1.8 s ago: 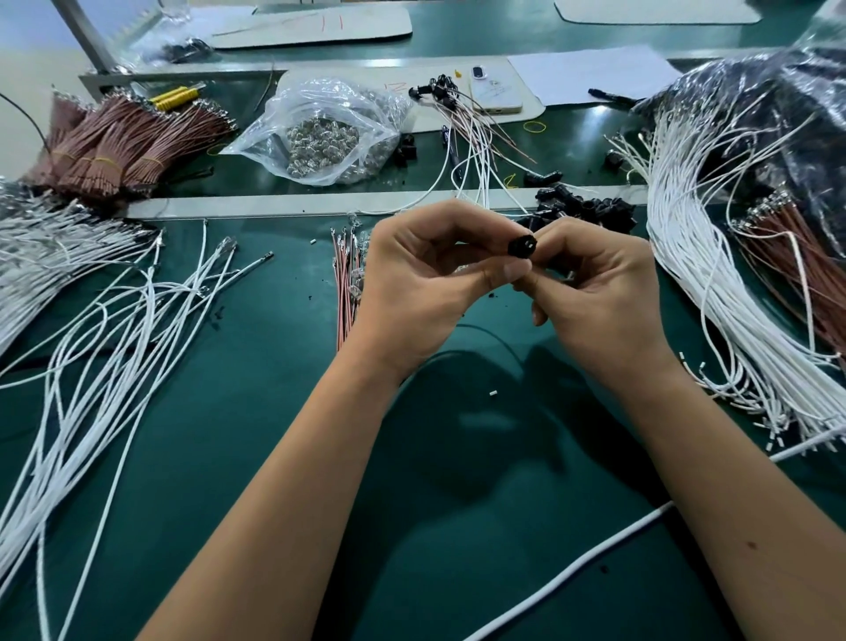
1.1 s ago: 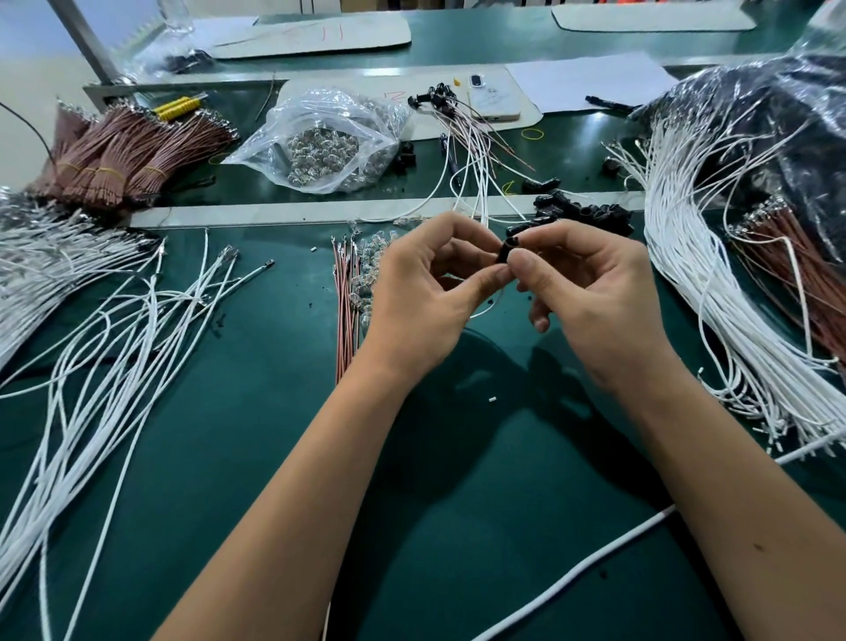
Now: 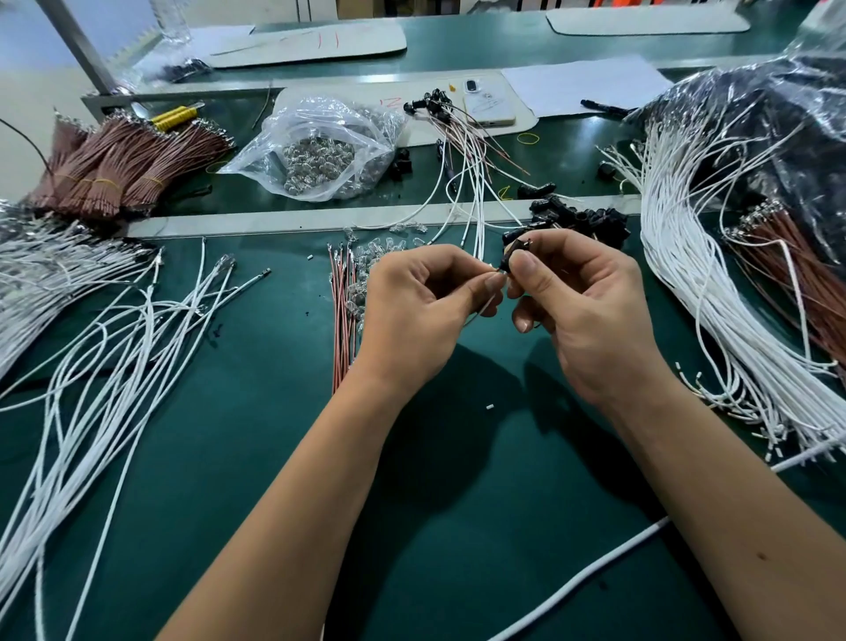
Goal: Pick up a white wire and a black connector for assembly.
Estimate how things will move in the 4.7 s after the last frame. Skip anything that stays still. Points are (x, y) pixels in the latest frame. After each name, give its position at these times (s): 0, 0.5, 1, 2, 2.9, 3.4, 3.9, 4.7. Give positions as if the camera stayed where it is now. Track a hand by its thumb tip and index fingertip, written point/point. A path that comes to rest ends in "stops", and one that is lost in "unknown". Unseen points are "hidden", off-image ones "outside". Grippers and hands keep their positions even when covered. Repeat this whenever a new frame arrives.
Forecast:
black connector: (512, 256) (510, 259) (507, 264) (520, 260) (514, 265) (512, 267) (537, 241) (456, 256)
white wire: (477, 313) (475, 326) hidden hidden (365, 401) (361, 404) (397, 407) (451, 412)
brown wire: hidden hidden (497, 310) hidden hidden hidden (522, 267) hidden
left hand: (496, 280)/(490, 286) (496, 280)/(491, 290) (497, 285)/(493, 295) (505, 274)/(503, 281) (496, 270)/(502, 284) (492, 275)/(498, 286) (521, 280)/(509, 285) (476, 263)/(447, 260)
right hand: (513, 258)/(510, 257) (509, 262)/(506, 261) (505, 268)/(502, 266) (527, 253)/(523, 260) (520, 261)/(509, 263) (513, 265)/(507, 269) (543, 235)/(527, 235) (478, 295)/(491, 291)

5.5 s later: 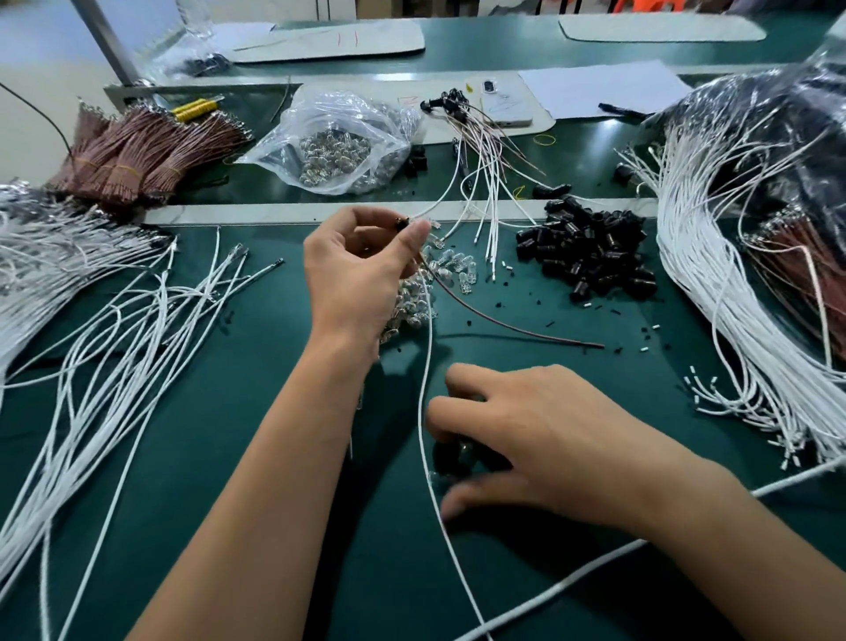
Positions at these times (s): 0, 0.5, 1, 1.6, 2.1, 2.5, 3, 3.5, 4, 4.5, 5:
black connector: (403, 225) (379, 203) (366, 180) (376, 185) (429, 217) (467, 240) (484, 242) (488, 239) (478, 229) (493, 258) (498, 256)
white wire: (422, 423) (423, 426) (441, 423) (479, 392) (500, 409) (500, 419) (500, 428) (490, 434) (488, 429) stops
brown wire: (500, 322) (482, 298) (481, 274) (512, 243) (554, 278) (649, 323) (666, 357) (574, 312) (496, 275) (521, 312) (546, 350)
small clear plastic piece: (464, 455) (434, 407) (453, 362) (474, 312) hidden hidden hidden hidden hidden hidden hidden
left hand: (426, 226)/(403, 229) (404, 206)/(383, 210) (390, 186)/(368, 186) (400, 185)/(377, 191) (459, 219)/(426, 224) (504, 253)/(464, 241) (503, 261)/(491, 241) (506, 263)/(487, 244) (499, 248)/(476, 236) (492, 243)/(487, 236) (493, 249)/(486, 237)
right hand: (430, 517)/(451, 434) (431, 397)/(429, 365) (425, 332)/(417, 316) (498, 293)/(469, 259) (675, 224)/(643, 199) (508, 260)/(500, 259) (501, 271)/(493, 272) (495, 271)/(486, 271) (488, 285)/(488, 297) (487, 281)/(485, 290) (500, 273)/(495, 270)

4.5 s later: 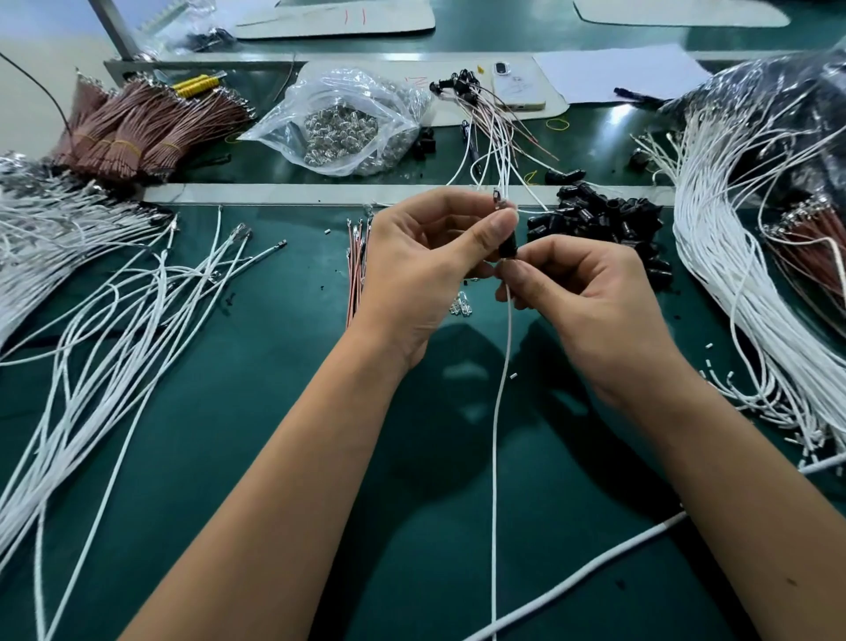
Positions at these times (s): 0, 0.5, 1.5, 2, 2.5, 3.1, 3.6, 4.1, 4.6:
brown wire: (534, 299) (560, 340) (534, 354) (535, 303) stops
left hand: (506, 226)/(502, 219) (508, 233)/(501, 219) (501, 240)/(494, 229) (503, 240)/(492, 227) (500, 239)/(489, 229) (498, 236)/(483, 229) (507, 246)/(491, 233) (514, 267)/(493, 219) (512, 257)/(487, 208)
right hand: (500, 266)/(497, 276) (513, 259)/(508, 256) (510, 265)/(510, 253) (510, 264)/(500, 270) (507, 263)/(497, 263) (501, 273)/(496, 271) (505, 269)/(503, 263) stops

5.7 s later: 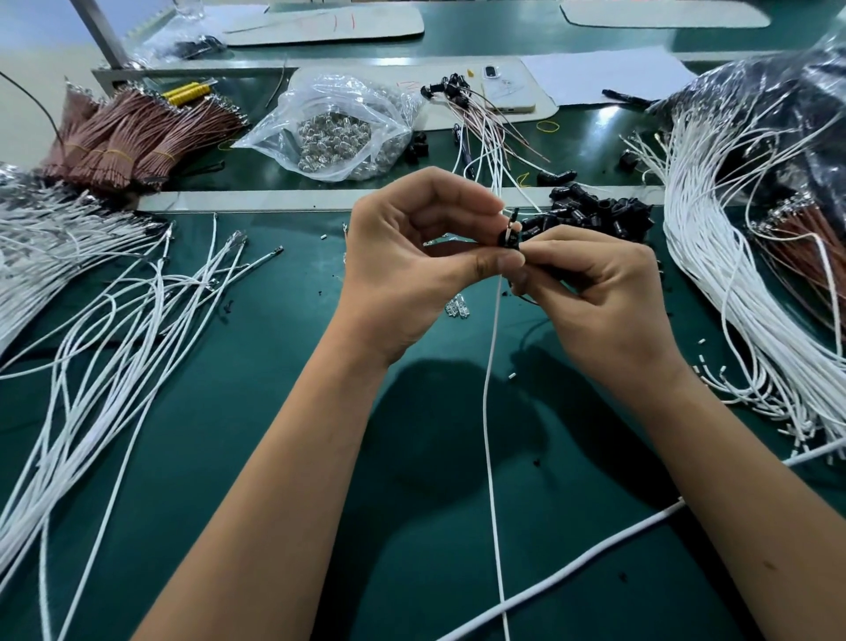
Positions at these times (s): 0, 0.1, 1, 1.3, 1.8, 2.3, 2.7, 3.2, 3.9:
black connector: (510, 239) (512, 237) (519, 238) (544, 226) (525, 238) (525, 237) (526, 239) (526, 233) (523, 241)
white wire: (485, 423) (487, 424) (499, 422) (501, 417) (492, 422) (493, 425) (496, 423) (496, 426) (497, 430)
brown wire: (526, 299) (525, 300) (546, 319) (566, 315) (555, 315) (541, 297) hidden hidden hidden
left hand: (518, 265)/(489, 214) (520, 265)/(490, 214) (509, 236)/(503, 250) (535, 290)/(514, 274) (522, 288)/(503, 268) (516, 286)/(508, 270) (515, 281)/(499, 281) (522, 272)/(505, 272) (511, 262)/(500, 263)
right hand: (505, 265)/(499, 268) (504, 266)/(498, 271) (510, 261)/(519, 247) (538, 240)/(549, 237) (517, 256)/(527, 239) (511, 259)/(523, 234) (512, 259)/(522, 231) (515, 255)/(526, 222) (513, 252)/(522, 229)

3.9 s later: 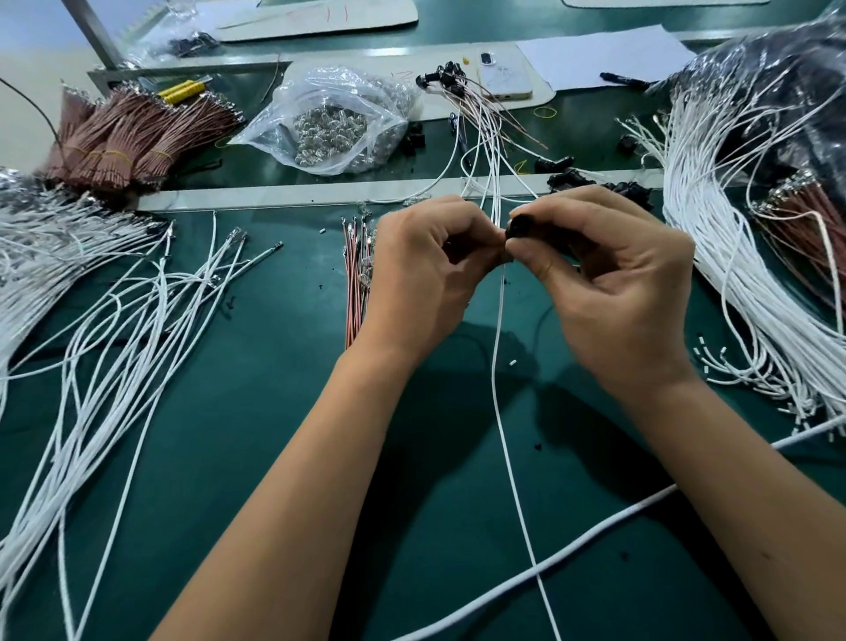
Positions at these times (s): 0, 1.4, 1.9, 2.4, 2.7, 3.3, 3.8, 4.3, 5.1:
black connector: (520, 227) (411, 145) (483, 231) (485, 240) (495, 243) (495, 256) (501, 255) (501, 247) (461, 123)
white wire: (498, 416) (375, 329) (366, 390) (356, 429) (328, 582) hidden hidden hidden (455, 374)
brown wire: hidden (435, 296) (491, 318) (488, 319) (487, 325) (476, 360) (457, 376) (455, 372) (480, 227)
left hand: (508, 249)/(497, 250) (413, 181)/(424, 177) (486, 250)/(494, 219) (487, 254)/(500, 222) (488, 254)/(493, 230) (488, 268)/(494, 237) (497, 264)/(500, 239) (497, 257)/(497, 235) (486, 131)/(474, 120)
right hand: (510, 239)/(518, 215) (477, 299)/(489, 286) (534, 214)/(536, 207) (516, 235)/(511, 230) (519, 237)/(513, 237) (510, 251)/(508, 252) (517, 250)/(515, 249) (519, 235)/(517, 235) (476, 245)/(479, 265)

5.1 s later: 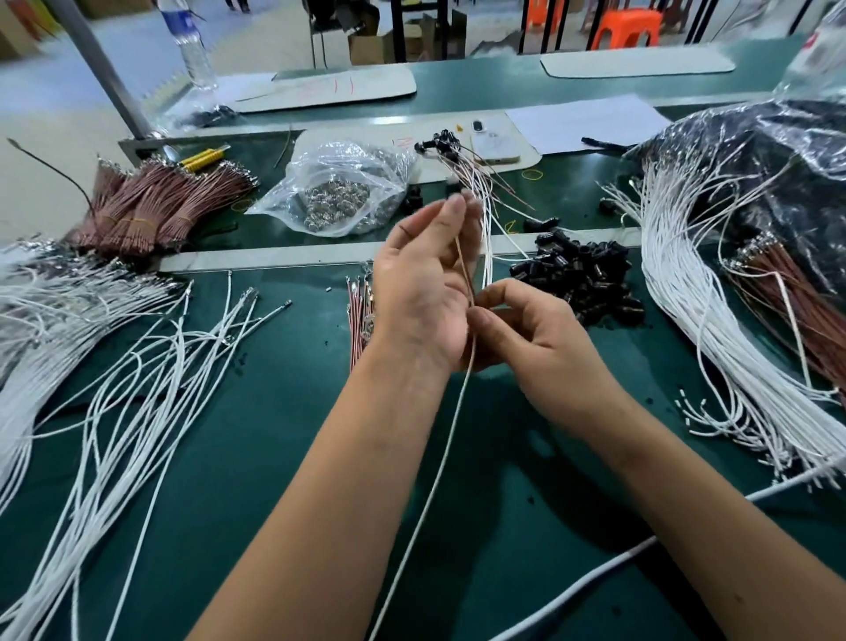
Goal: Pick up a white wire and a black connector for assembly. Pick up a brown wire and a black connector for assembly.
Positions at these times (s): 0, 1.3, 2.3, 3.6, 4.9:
black connector: (455, 190) (445, 135) hidden hidden hidden
white wire: (451, 430) (476, 179) hidden hidden hidden
brown wire: (471, 293) (503, 185) hidden hidden hidden
black connector: hidden hidden (293, 291) (455, 320) (466, 323)
left hand: (473, 213)/(462, 203) (523, 234)/(528, 228) (308, 287)/(306, 285) (470, 333)/(456, 317) (481, 337)/(446, 310)
right hand: (467, 310)/(471, 326) (502, 151)/(496, 153) (377, 360)/(410, 376) (560, 278)/(564, 272) (504, 305)/(513, 298)

